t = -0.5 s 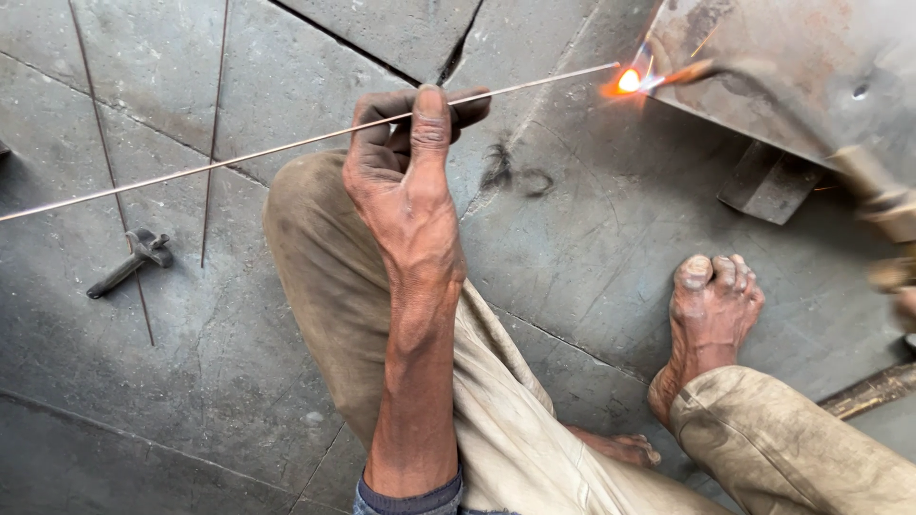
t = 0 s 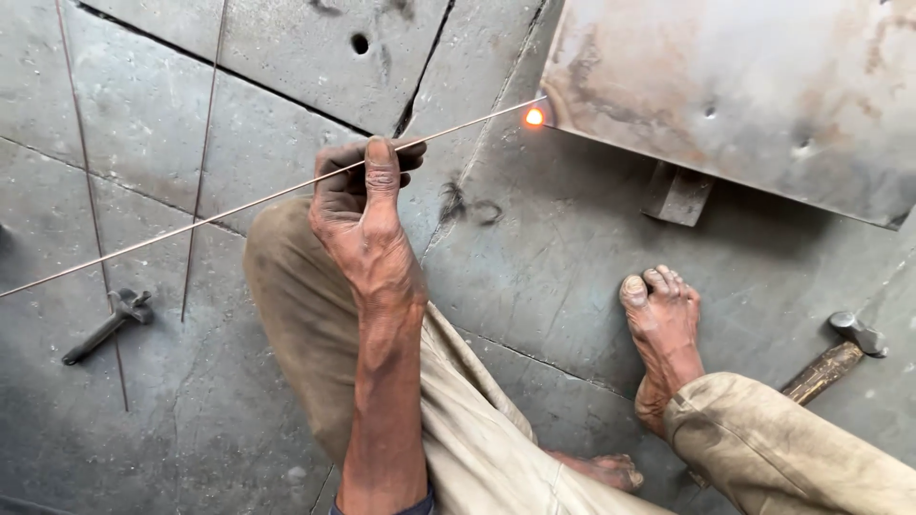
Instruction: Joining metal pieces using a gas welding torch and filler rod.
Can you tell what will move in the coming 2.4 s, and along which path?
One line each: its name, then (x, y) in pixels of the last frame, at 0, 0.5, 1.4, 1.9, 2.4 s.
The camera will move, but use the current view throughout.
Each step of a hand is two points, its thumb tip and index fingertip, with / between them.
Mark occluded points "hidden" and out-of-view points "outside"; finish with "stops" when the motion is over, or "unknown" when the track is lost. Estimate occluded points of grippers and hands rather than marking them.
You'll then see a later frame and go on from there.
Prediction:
thin copper-coloured filler rod: (275, 195) (328, 162) (459, 243) (470, 234) (459, 240)
gas welding torch with brass handle: hidden (913, 226) (795, 294) hidden hidden
large rust-stained steel sheet panel: (615, 70) (581, 48) stops
left hand: (383, 141)/(386, 151) (460, 142)/(440, 149) (615, 219)/(606, 214) (618, 211)/(613, 203) (614, 216)/(612, 210)

